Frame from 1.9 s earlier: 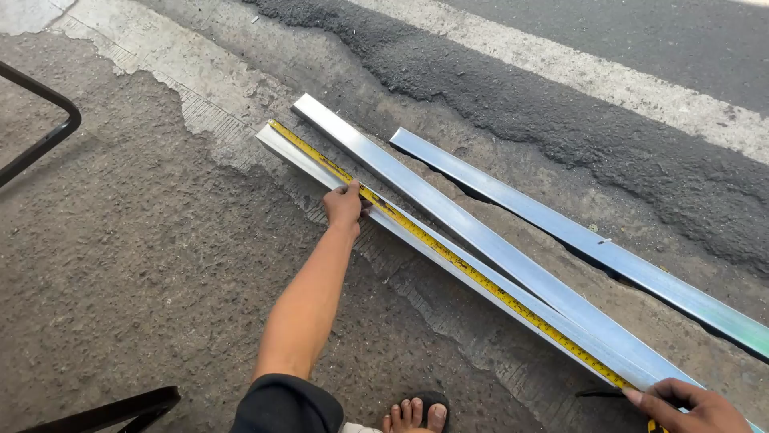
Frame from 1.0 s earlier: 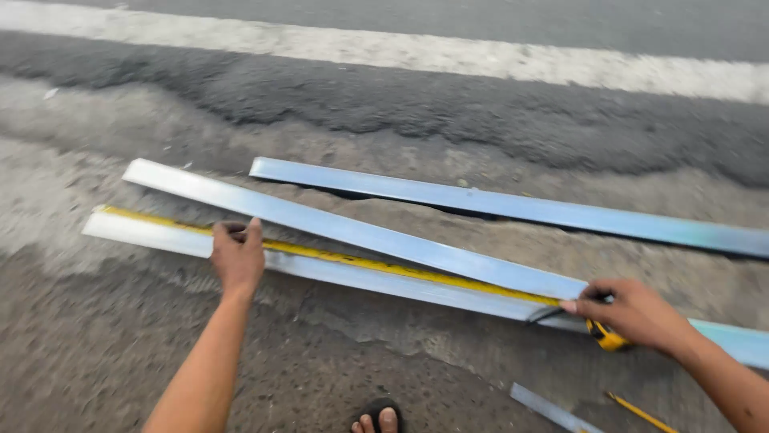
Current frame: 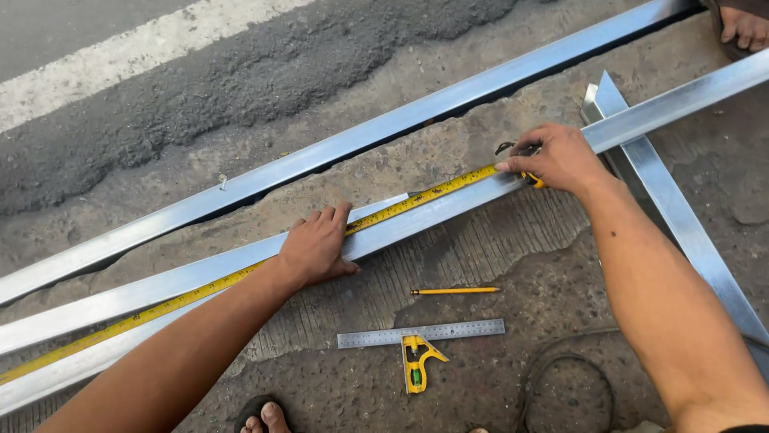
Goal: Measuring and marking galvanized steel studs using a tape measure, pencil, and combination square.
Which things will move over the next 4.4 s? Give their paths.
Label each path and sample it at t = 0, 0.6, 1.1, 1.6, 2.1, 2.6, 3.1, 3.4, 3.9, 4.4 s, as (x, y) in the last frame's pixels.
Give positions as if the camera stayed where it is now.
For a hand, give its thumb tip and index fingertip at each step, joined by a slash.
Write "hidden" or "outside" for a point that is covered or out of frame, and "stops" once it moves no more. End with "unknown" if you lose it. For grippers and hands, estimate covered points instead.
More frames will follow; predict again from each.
yellow tape measure: (532, 177) (543, 178) (543, 182) (517, 215) (512, 242) (512, 239) (522, 223) (518, 223) (509, 221) (509, 231)
long galvanized steel stud: (478, 194) (489, 190) (488, 187) (464, 229) (455, 255) (461, 245) stops
left hand: (356, 272)/(348, 212) (341, 265)/(339, 236) (340, 267)/(336, 238) (307, 319)/(306, 286) (375, 299)/(412, 260) (415, 277)/(444, 235) (417, 274)/(443, 234) (420, 274)/(443, 233) stops
right hand: (505, 169)/(512, 155) (512, 165)/(529, 155) (506, 170)/(530, 165) (470, 209)/(498, 201) (475, 232)/(490, 224) (475, 230)/(499, 212) (486, 216)/(513, 203) (487, 212)/(500, 201) (501, 243)/(490, 208) (499, 252)/(492, 205)

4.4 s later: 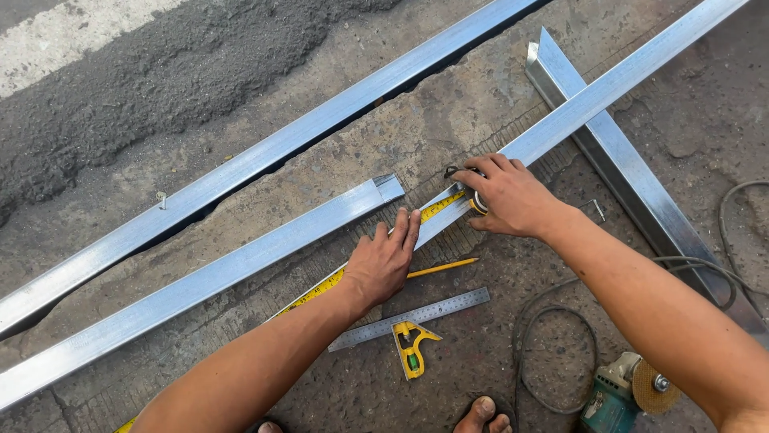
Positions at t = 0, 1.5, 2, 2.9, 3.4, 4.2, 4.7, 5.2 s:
yellow tape measure: (478, 201) (482, 201) (490, 174) (507, 188) (514, 171) stops
yellow pencil: (441, 267) (455, 206) (452, 164) (459, 113) (454, 151) (441, 156) stops
left hand: (401, 259)/(416, 213) (420, 250)/(414, 210) stops
right hand: (472, 223)/(458, 178) (467, 228)/(489, 190) (486, 192)/(487, 170) (470, 143)/(485, 165) (429, 192)/(424, 191) (416, 197)/(426, 200) stops

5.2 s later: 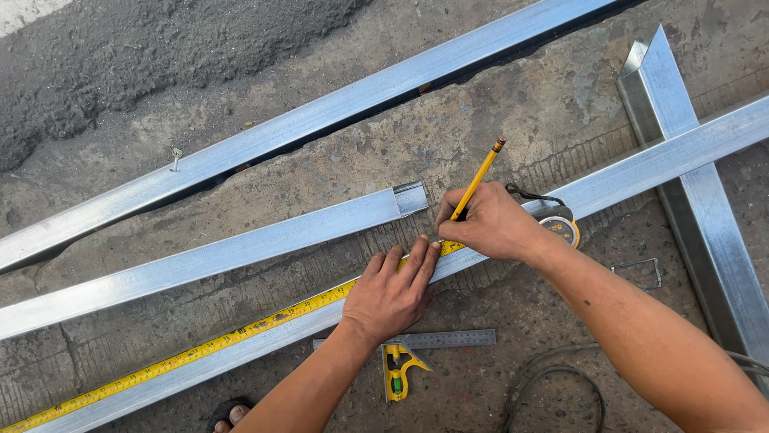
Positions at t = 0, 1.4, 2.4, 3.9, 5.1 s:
yellow tape measure: (558, 229) (559, 227) (542, 243) (552, 225) (554, 224)
yellow pencil: (476, 182) (476, 179) (429, 198) (474, 177) (479, 180)
left hand: (431, 282)/(434, 245) (434, 284)/(437, 246) (433, 285)/(436, 247) (429, 260)/(433, 247) (429, 261)/(435, 247)
right hand: (434, 227)/(441, 231) (444, 225)/(444, 232) (440, 239)/(463, 221) (439, 224)/(443, 227) (436, 226)/(443, 227)

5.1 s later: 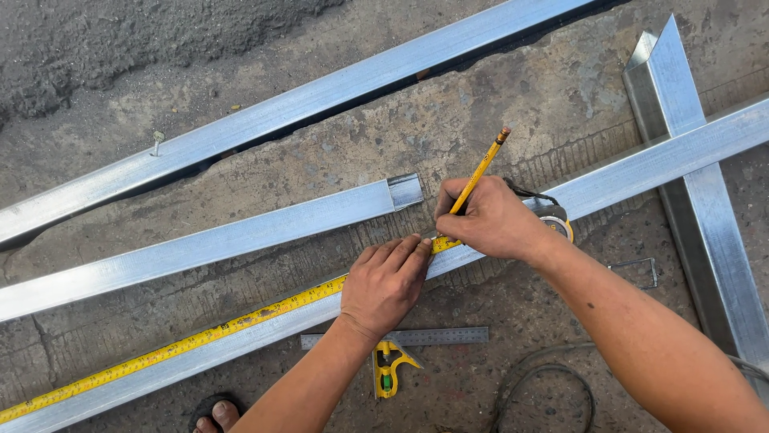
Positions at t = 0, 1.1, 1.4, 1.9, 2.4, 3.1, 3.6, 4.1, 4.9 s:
yellow tape measure: (554, 224) (554, 223) (555, 222) (531, 243) (504, 244) (501, 358) hidden hidden (530, 349)
long galvanized steel stud: (447, 259) (447, 259) (447, 259) (447, 259) (447, 259) (447, 259) (447, 259) (340, 305) (424, 255)
yellow pencil: (477, 176) (475, 172) (476, 171) (539, 215) (490, 230) (495, 321) hidden hidden (455, 375)
yellow combination square: (389, 354) (389, 354) (389, 354) (389, 354) (389, 354) (389, 354) (389, 354) (389, 354) (411, 376)
left hand: (422, 259)/(429, 245) (422, 261)/(428, 245) (422, 261)/(428, 245) (423, 258)/(427, 244) (385, 278)/(382, 263) (281, 372)/(284, 367) (281, 394)/(294, 368) (216, 385)/(226, 319) (227, 378)/(216, 316)
right hand: (431, 223)/(438, 224) (432, 219)/(438, 222) (431, 219)/(437, 220) (523, 187)/(500, 192) (486, 282)/(495, 225) (488, 376)/(503, 322) unknown

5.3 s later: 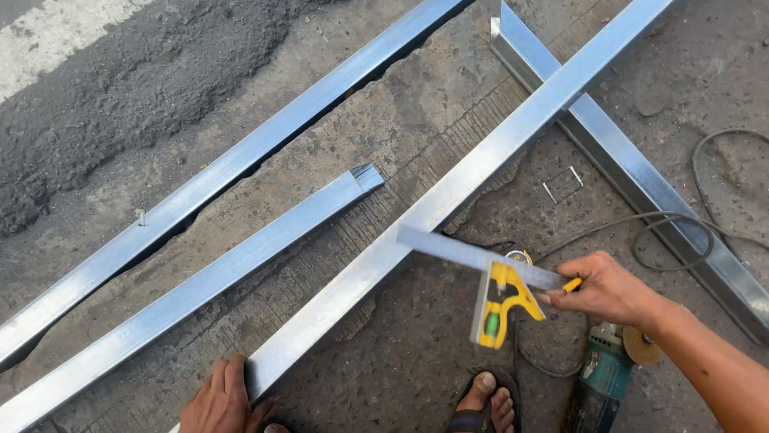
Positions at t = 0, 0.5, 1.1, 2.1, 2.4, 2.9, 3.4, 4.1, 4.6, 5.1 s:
long galvanized steel stud: (415, 224) (437, 200) (445, 208) stops
yellow pencil: (572, 285) (491, 231) (569, 100) (461, 234) (463, 237) (519, 195) (516, 195) (481, 221) (484, 223) (500, 237)
yellow combination square: (500, 281) (432, 198) (391, 126) (382, 204) (383, 211) (382, 221) stops
left hand: (275, 402)/(244, 360) (280, 383)/(247, 345) (381, 153)/(383, 143) (414, 253)/(394, 214) (415, 265)/(409, 216) (413, 271)/(410, 228) stops
right hand: (540, 300)/(556, 306) (472, 239)/(499, 258) (526, 125)/(492, 162) (461, 261)/(460, 264) (462, 261)/(461, 263) (500, 200)/(485, 225) (472, 194)/(465, 202) (453, 216)/(437, 210) (456, 220)/(444, 216) (472, 239)/(474, 247)

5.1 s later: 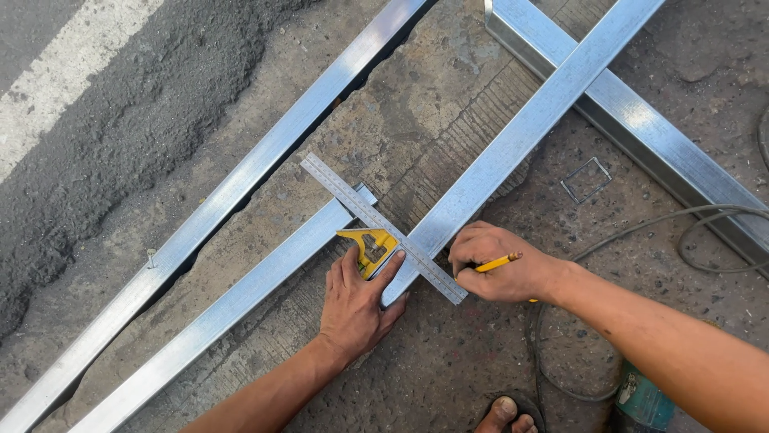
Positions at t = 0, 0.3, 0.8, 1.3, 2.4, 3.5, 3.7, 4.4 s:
long galvanized steel stud: (423, 243) (423, 243) (423, 243) (423, 243) (423, 243) (489, 169) (493, 164) (477, 165)
yellow pencil: (494, 263) (471, 246) (487, 268) (495, 283) (465, 258) (536, 257) (552, 249) (550, 227)
yellow combination square: (376, 242) (375, 241) (375, 243) (373, 241) (360, 228) (440, 221) (450, 213) (446, 206)
left hand: (405, 299)/(399, 253) (404, 299)/(398, 252) (403, 300)/(399, 252) (404, 299)/(398, 252) (362, 281)/(317, 216) (350, 382)/(313, 347) (337, 382)/(312, 335) (315, 380)/(309, 344)
right hand: (461, 268)/(465, 276) (440, 246)/(427, 233) (453, 262)/(442, 262) (467, 277)/(464, 284) (417, 253)/(409, 255) (494, 251)/(488, 265) (506, 245)/(493, 249) (498, 229)/(488, 235)

